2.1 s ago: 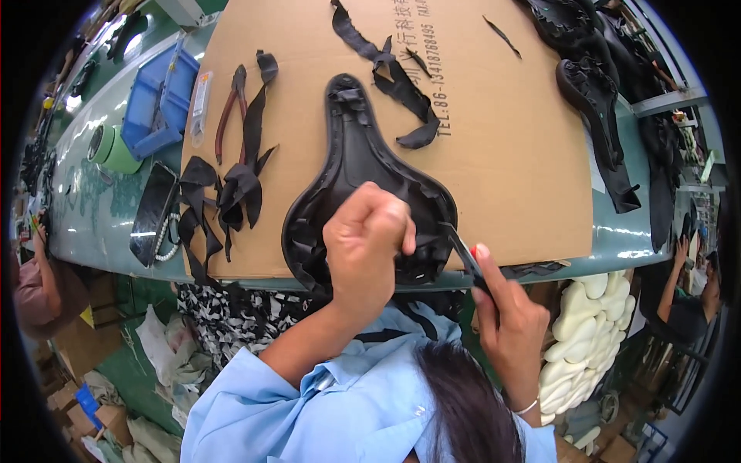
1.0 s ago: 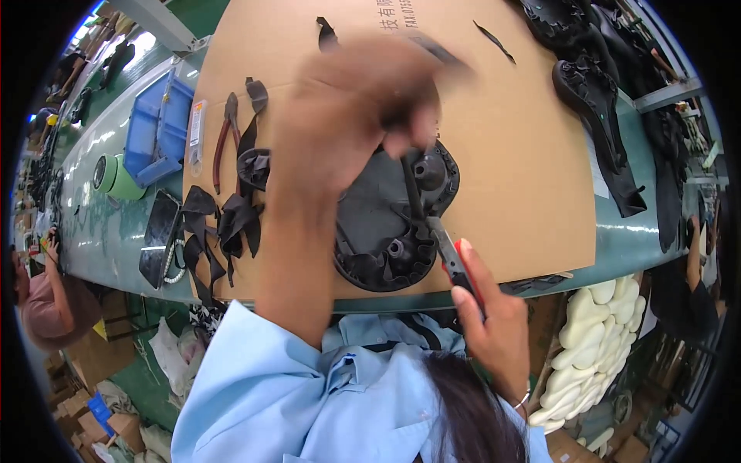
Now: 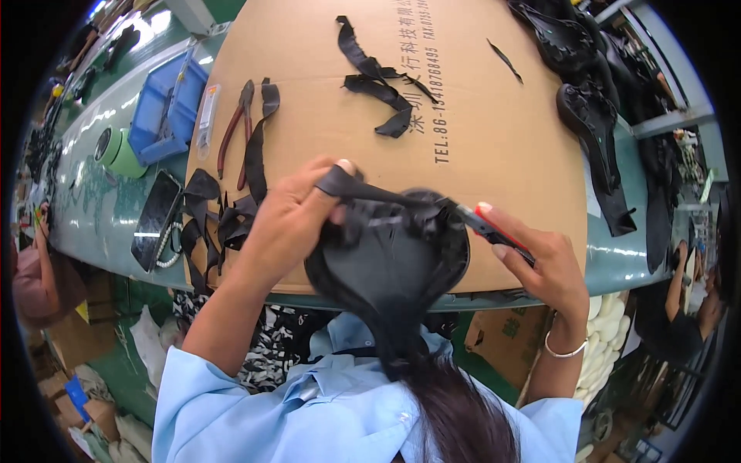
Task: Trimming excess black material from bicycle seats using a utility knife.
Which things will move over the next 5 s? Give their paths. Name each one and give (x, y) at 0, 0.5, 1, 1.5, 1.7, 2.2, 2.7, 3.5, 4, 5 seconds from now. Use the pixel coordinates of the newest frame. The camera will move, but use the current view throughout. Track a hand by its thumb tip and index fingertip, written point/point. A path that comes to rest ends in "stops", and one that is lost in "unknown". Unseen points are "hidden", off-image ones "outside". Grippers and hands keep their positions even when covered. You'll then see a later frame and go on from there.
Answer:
red utility knife: (496, 234) (480, 297) (495, 208) (553, 171) (593, 192) (549, 245) (543, 263) (470, 186) (473, 225) (460, 320)
black bicycle seat: (388, 264) (390, 263) (386, 263) (432, 240) (422, 115) hidden hidden hidden hidden hidden
black bicycle seat: (558, 37) (558, 37) (558, 37) (558, 37) (558, 37) (558, 37) (549, 36) (406, 164) (391, 163) (413, 196)
black trimmed edge strip: (359, 189) (331, 96) (289, 135) stops
left hand: (344, 163)/(366, 179) outside/(238, 51) (380, 197)/(365, 186) (447, 197)/(434, 170) (411, 49)/(413, 55) outside (525, 27)/(519, 28) (448, 193)/(431, 195) (431, 205)/(419, 205) (395, 133)/(402, 137)
right hand: (504, 249)/(493, 202) (480, 328)/(489, 278) (456, 249)/(494, 202) (530, 178)/(543, 158) (575, 186)/(590, 179) (527, 245)/(546, 237) (517, 261)/(540, 255) (451, 217)/(474, 185) (477, 248)/(487, 201) (454, 341)/(482, 313)

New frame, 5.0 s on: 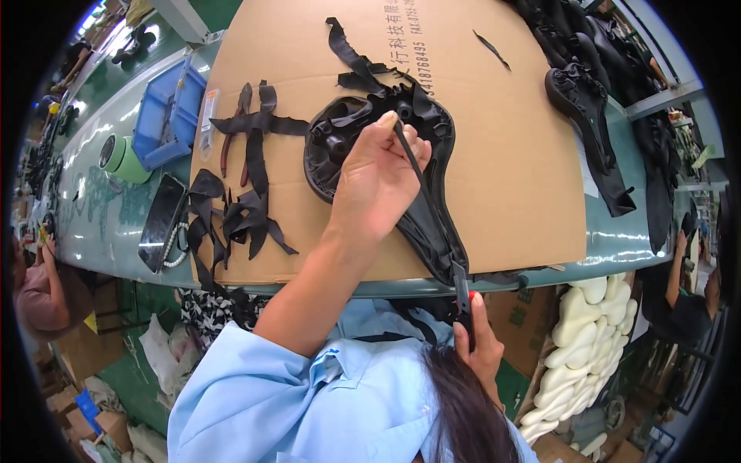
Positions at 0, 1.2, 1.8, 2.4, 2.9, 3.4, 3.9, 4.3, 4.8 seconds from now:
red utility knife: (463, 303) (491, 276) (490, 284) (371, 345) (470, 150) (474, 227) (455, 227) (476, 268) (465, 246)
black bicycle seat: (399, 168) (391, 160) (390, 186) (405, 203) (392, 206) (367, 201) (369, 203) (385, 221) (376, 210)
left hand: (385, 121)/(392, 125) (401, 200)/(395, 198) (441, 225)/(434, 209) (456, 153)/(456, 154) (338, 159)/(331, 161) (425, 218)/(411, 225) (413, 235)/(396, 251) (385, 184)/(386, 198) (455, 143)/(447, 157)
right hand: (458, 325)/(484, 294) (498, 294)/(478, 255) (500, 283)/(500, 250) (403, 334)/(403, 278) (458, 172)/(461, 154) (486, 250)/(479, 205) (489, 256)/(464, 209) (478, 289)/(482, 247) (462, 272)/(480, 224)

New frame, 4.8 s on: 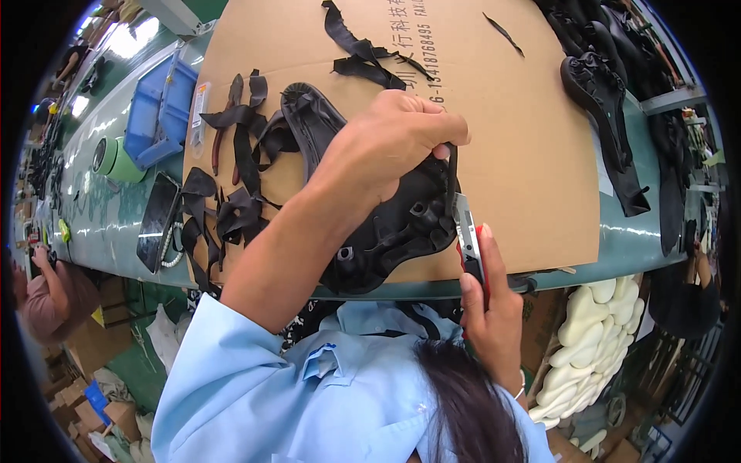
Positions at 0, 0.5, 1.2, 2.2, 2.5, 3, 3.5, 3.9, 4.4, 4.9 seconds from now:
red utility knife: (471, 249) (488, 231) (484, 218) (497, 237) (501, 283) (497, 266) (508, 274) (602, 154) (587, 115) (549, 255)
black bicycle seat: (376, 208) (391, 193) (370, 180) (397, 259) (403, 246) (395, 243) (395, 243) (358, 37) hidden hidden
black bicycle seat: (596, 96) (596, 96) (596, 96) (596, 96) (596, 96) (596, 96) (596, 96) (596, 96) (581, 85) (393, 176)
long black offcut strip: (361, 56) (361, 56) (361, 56) (361, 56) (361, 56) (361, 56) (361, 56) (361, 56) (419, 102) hidden
black trimmed edge strip: (452, 168) (478, 107) (433, 132) (411, 92) (359, 73) (334, 133) (326, 137) (326, 137) (344, 167) (259, 239)
left hand: (463, 138)/(454, 153) (492, 53)/(487, 76) (439, 152)/(435, 144) (391, 35)/(407, 63) outside (329, 124)/(313, 97) (343, 146)/(326, 144) (295, 23)/(307, 29) (411, 123)/(419, 104) (374, 130)/(372, 90)
right hand: (468, 276)/(488, 227) (486, 245)/(495, 201) (486, 232)/(479, 191) (510, 266)/(493, 215) (504, 312)/(514, 262) (481, 294)/(514, 248) (475, 286)/(501, 252) (574, 141)/(587, 133) (571, 108)/(576, 104) (500, 263)/(517, 241)

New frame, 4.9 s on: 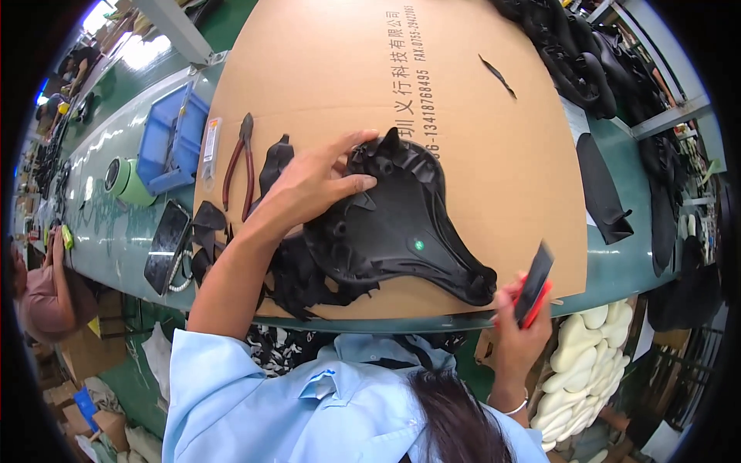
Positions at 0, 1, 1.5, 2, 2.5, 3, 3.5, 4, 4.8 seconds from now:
red utility knife: (533, 289) (453, 260) (454, 352) (440, 340) (465, 307) (458, 311) (469, 315) (372, 359) (482, 228)
black bicycle seat: (391, 222) (365, 213) (365, 234) (371, 234) (369, 220) (369, 216) (384, 228) (384, 233) (370, 235)
left hand: (376, 179)/(375, 139) (403, 238)/(393, 241) (384, 215)/(387, 209) (343, 185)/(357, 197) (375, 264)/(371, 256) (385, 254)/(381, 248) (440, 243)/(434, 234) (442, 162)/(441, 160) (432, 232)/(410, 248)
right hand: (487, 298)/(503, 278) (459, 287)/(450, 242) (454, 371)/(468, 332) (442, 358)/(459, 319) (452, 326)/(477, 291) (472, 328)/(438, 296) (475, 320)/(482, 278) (391, 378)/(379, 328) (472, 249)/(476, 220)

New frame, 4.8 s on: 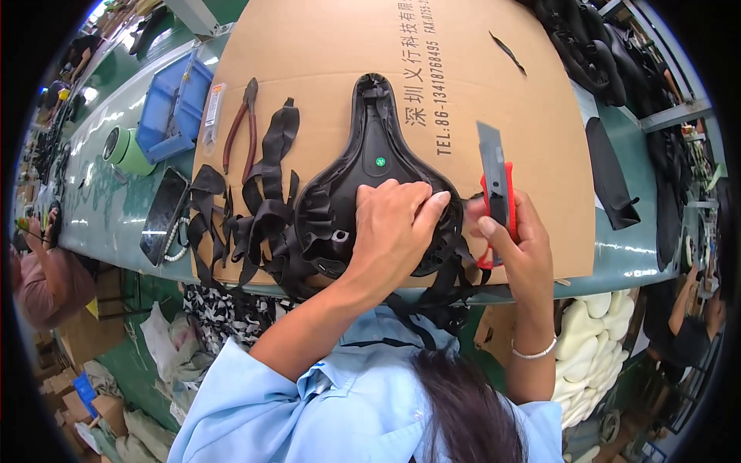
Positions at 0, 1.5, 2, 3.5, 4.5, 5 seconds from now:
red utility knife: (496, 197) (495, 178) (471, 209) (484, 219) (529, 132) (607, 96)
black bicycle seat: (376, 197) (378, 166) (416, 136) (372, 248) (391, 171) outside
black trimmed edge strip: hidden hidden (488, 94) (409, 169) (305, 132) (305, 132)
left hand: (443, 198)/(418, 215) (438, 156)/(422, 150) (460, 34)/(461, 60) (392, 116)/(416, 146) (364, 129)/(357, 136) (355, 12)/(358, 19)
right hand: (485, 218)/(490, 189) (503, 194)/(490, 151) (463, 241)/(486, 194) (505, 245)/(480, 199) (499, 147)/(513, 126) (597, 88)/(605, 87)

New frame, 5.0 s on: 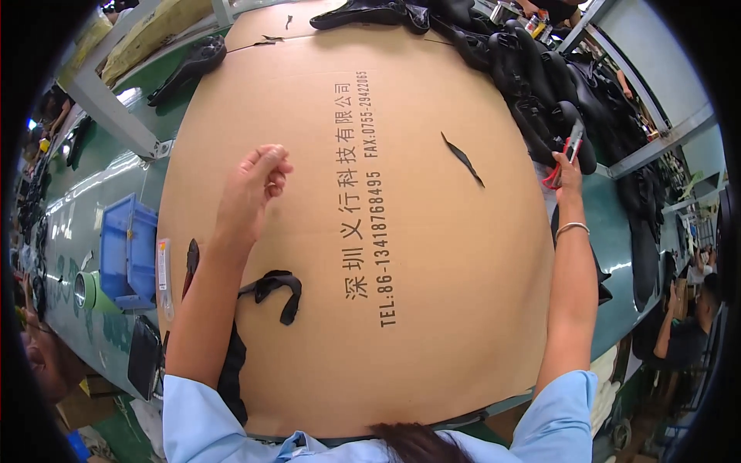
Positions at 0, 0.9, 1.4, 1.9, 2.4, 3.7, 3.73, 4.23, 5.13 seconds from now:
red utility knife: (567, 156) (458, 385) (415, 376) (466, 381) (423, 381) (420, 434) (424, 437) (453, 430) (412, 414)
black bicycle seat: (540, 130) (345, 380) (328, 388) (327, 389) (322, 397) (324, 411) (323, 413) (340, 406) (340, 390)
left hand: (275, 149)/(280, 154) (362, 335)/(334, 322) (379, 367)/(370, 363) (397, 369)/(369, 372) (381, 375)/(369, 374) (356, 391)/(354, 382) (355, 392)/(353, 383) (403, 386)/(395, 375) (356, 294)/(363, 262)
right hand: (557, 151)/(565, 144) (434, 400)/(446, 377) (430, 388)/(428, 359) (465, 396)/(471, 362) (438, 395)/(421, 366) (427, 442)/(400, 426) (431, 446)/(403, 429) (454, 441)/(472, 399) (404, 420)/(410, 401)

